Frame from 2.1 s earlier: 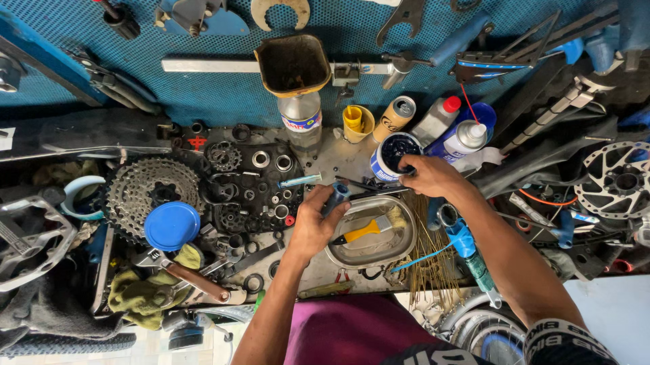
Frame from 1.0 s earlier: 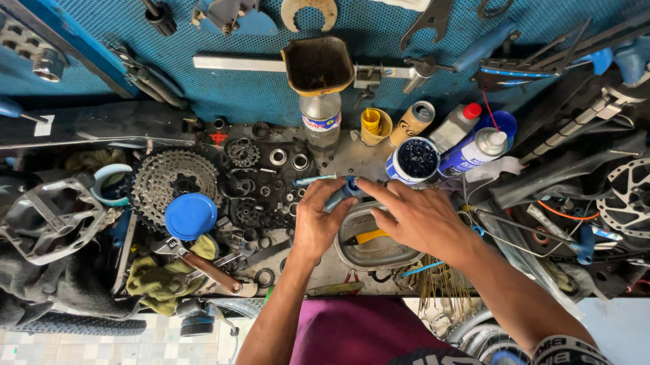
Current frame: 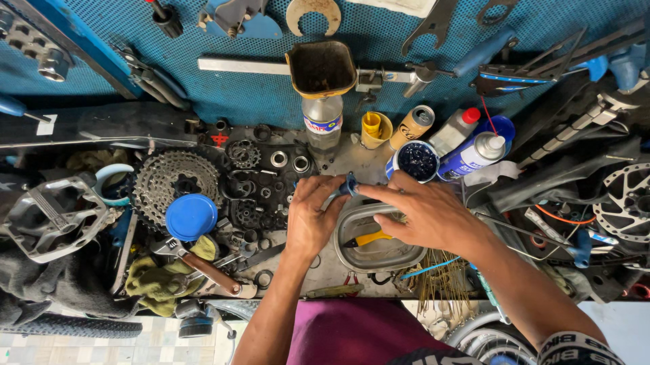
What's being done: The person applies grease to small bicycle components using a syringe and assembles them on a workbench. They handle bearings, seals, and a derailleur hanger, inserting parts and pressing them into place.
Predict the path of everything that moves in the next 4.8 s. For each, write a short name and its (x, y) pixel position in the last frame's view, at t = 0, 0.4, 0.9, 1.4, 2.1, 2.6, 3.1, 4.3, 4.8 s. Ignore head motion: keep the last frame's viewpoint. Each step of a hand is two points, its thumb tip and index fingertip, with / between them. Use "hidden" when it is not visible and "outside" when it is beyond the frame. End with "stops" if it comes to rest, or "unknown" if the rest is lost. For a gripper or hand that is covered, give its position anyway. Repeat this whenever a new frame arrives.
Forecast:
blue syringe barrel: (342, 190) (340, 191) (341, 197) (339, 194) (320, 197) (258, 201) (173, 320) outside (206, 285)
left hand: (346, 198)/(343, 178) (350, 200)/(343, 180) (349, 207)/(347, 185) (342, 201)/(339, 181) (319, 212)/(320, 189) (264, 210)/(251, 193) (178, 322)/(172, 309) outside/(151, 354) (218, 291)/(204, 276)
right hand: (379, 222)/(360, 188) (377, 232)/(360, 176) (385, 213)/(357, 193) (377, 227)/(359, 211) (366, 206)/(345, 191) (326, 250)/(295, 231) (223, 276)/(204, 256) (172, 263)/(166, 257) (220, 248)/(213, 224)

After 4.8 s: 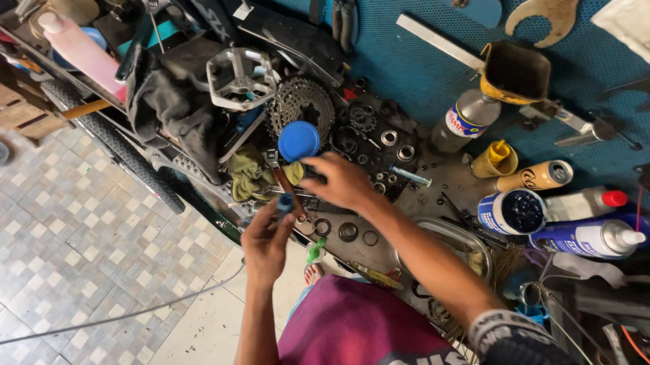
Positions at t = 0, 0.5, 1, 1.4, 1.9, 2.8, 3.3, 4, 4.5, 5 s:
blue syringe barrel: (285, 207) (350, 182) (356, 179) (355, 180) (357, 184) (381, 204) (401, 225) (445, 173) stops
pale green syringe plunger: (410, 175) (402, 170) (412, 176) (394, 179) (381, 184) (423, 214) (427, 234) (483, 192) (493, 189) (487, 170)
left hand: (293, 217)/(287, 199) (357, 189)/(353, 169) (359, 189)/(359, 167) (355, 193)/(358, 167) (352, 198)/(362, 170) (391, 223)/(399, 198) (402, 239)/(418, 213) (324, 149)/(334, 140) (324, 143)/(334, 135) (350, 134)/(341, 135)
right hand: (304, 184)/(307, 162) (408, 173)/(409, 169) (416, 180)/(417, 171) (403, 186)/(404, 176) (389, 190)/(390, 180) (456, 214)/(412, 194) (451, 229)/(407, 223) (517, 195)/(473, 178) (530, 188)/(481, 181) (460, 172)/(460, 160)

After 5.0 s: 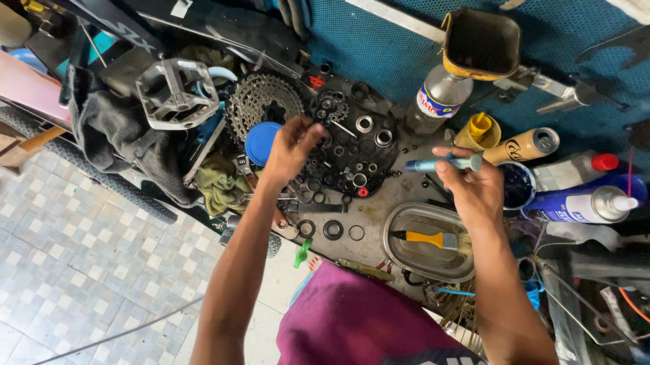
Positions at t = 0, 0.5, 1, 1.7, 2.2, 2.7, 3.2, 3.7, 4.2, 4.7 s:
blue syringe barrel: (427, 165) (411, 145) (369, 163) (350, 149) (354, 134) hidden hidden hidden (415, 126) (406, 132)
pale green syringe plunger: (465, 162) (467, 137) (365, 152) (344, 140) (347, 126) (357, 137) (319, 147) (325, 137) (411, 115) (403, 120)
black derailleur hanger link: (320, 135) (331, 151) (302, 132) (283, 132) (279, 145) (290, 156) (280, 157) (280, 145) (315, 143) (310, 145)
large steel ring bearing: hidden hidden hidden hidden hidden hidden hidden (317, 148) (386, 125) (360, 139)
left hand: (323, 132)/(314, 133) (341, 171)/(327, 158) (309, 147)/(309, 142) (288, 142)/(291, 141) (285, 149)/(292, 147) (301, 178)/(299, 166) (292, 172)/(277, 157) (293, 159)/(279, 141) (309, 164)/(314, 156) (324, 147)/(330, 136)
right hand: (439, 165)/(439, 151) (451, 143)/(441, 129) (346, 168)/(350, 155) (325, 156)/(330, 152) (331, 134)/(343, 128) (349, 147)/(357, 136) (317, 159)/(329, 153) (315, 152)/(325, 133) (392, 127)/(402, 108) (374, 138)/(377, 118)

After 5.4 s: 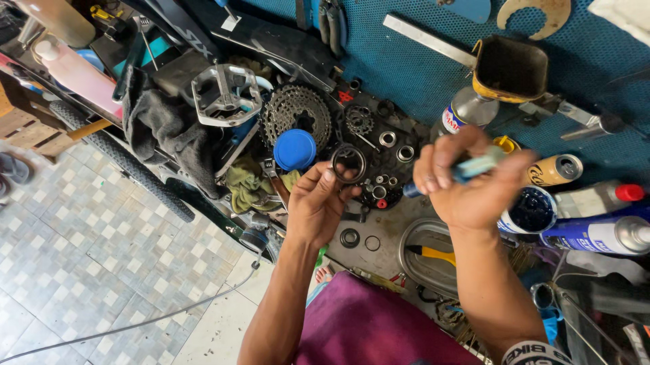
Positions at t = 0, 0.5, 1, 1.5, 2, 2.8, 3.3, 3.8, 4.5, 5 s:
blue syringe barrel: (432, 182) (447, 203) (450, 193) (424, 216) (414, 216) (417, 193) (403, 193) (381, 208) (425, 205) (430, 135)
pale green syringe plunger: (481, 163) (576, 204) (593, 171) (564, 221) (539, 229) (537, 217) (525, 217) (501, 232) (547, 225) (425, 125)
large steel ring bearing: (348, 164) (368, 193) (366, 194) (368, 196) (371, 196) (384, 208) (389, 212) (383, 203) (382, 200) (323, 185)
left hand: (330, 172)/(337, 170) (348, 212)/(354, 200) (347, 213)/(353, 203) (353, 219)/(356, 206) (358, 219)/(361, 206) (368, 229)/(372, 218) (374, 231)/(378, 219) (373, 223)/(373, 209) (366, 217)/(370, 206) (305, 195)/(313, 189)
right hand: (532, 157)/(453, 169) outside/(529, 208) outside/(544, 189) outside/(503, 244) (585, 221)/(491, 250) (587, 205)/(490, 235) (569, 208)/(481, 236) (540, 222)/(457, 252) (591, 211)/(503, 243) (400, 139)/(405, 117)

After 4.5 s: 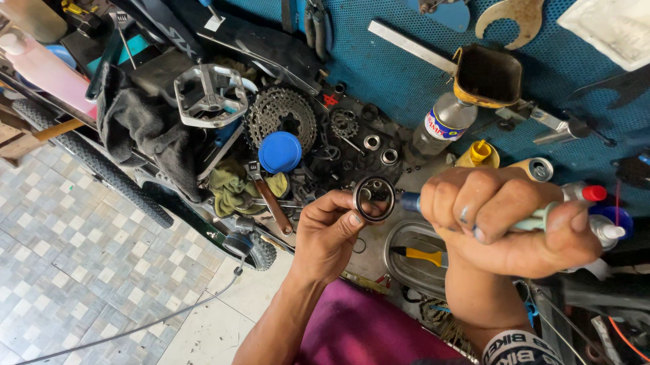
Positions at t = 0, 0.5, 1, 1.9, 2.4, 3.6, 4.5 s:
blue syringe barrel: (418, 203) (418, 136) hidden hidden (380, 186) (357, 191) (371, 232)
pale green syringe plunger: (535, 220) (414, 126) (376, 152) (386, 144) (368, 151) (350, 182) (365, 224)
large steel ring bearing: (374, 199) (314, 184) (311, 188) (321, 182) (329, 170) (322, 175) (346, 230)
left hand: (358, 216)/(362, 205) (296, 195)/(304, 189) (300, 196)/(304, 190) (307, 187)/(311, 184) (312, 176)/(319, 170) (313, 184)/(316, 178) (346, 245)/(345, 241)
right hand: (575, 207)/(493, 238) (390, 139)/(394, 118) (370, 158)/(381, 157) (370, 151)/(377, 149) (346, 164)/(347, 168) (334, 183)/(336, 166) (355, 228)/(364, 221)

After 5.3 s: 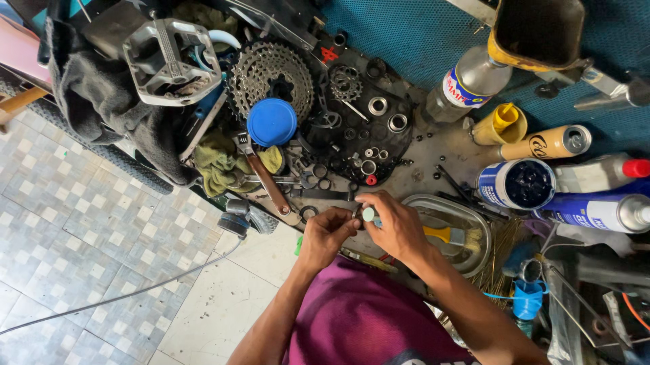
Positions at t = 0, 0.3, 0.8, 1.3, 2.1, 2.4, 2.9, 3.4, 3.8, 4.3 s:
blue syringe barrel: (376, 220) (371, 220) (368, 211) (381, 206) (376, 200) (377, 200) hidden hidden hidden hidden
pale green syringe plunger: (369, 214) (363, 214) (360, 204) (375, 197) (370, 191) (373, 190) (360, 122) (325, 136) (337, 121) (322, 136)
large steel ring bearing: (356, 213) (352, 214) (337, 207) (331, 204) (347, 206) (348, 206) (290, 199) (286, 192) (295, 172) (289, 169)
left hand: (357, 223)/(353, 219) (352, 221)/(350, 218) (330, 211)/(332, 210) (318, 204)/(323, 205) (349, 222)/(344, 219) (351, 223)/(343, 219) (298, 208)/(295, 208) (293, 201)/(289, 203) (301, 183)/(297, 185) (293, 178)/(290, 180)
right hand: (365, 217)/(362, 195) (362, 219)/(353, 196) (350, 208)/(347, 190) (354, 202)/(351, 192) (352, 203)/(361, 181) (352, 203)/(361, 183) (347, 138)/(349, 124) (332, 147)/(325, 136) (336, 131)/(335, 120) (317, 157)/(318, 143)

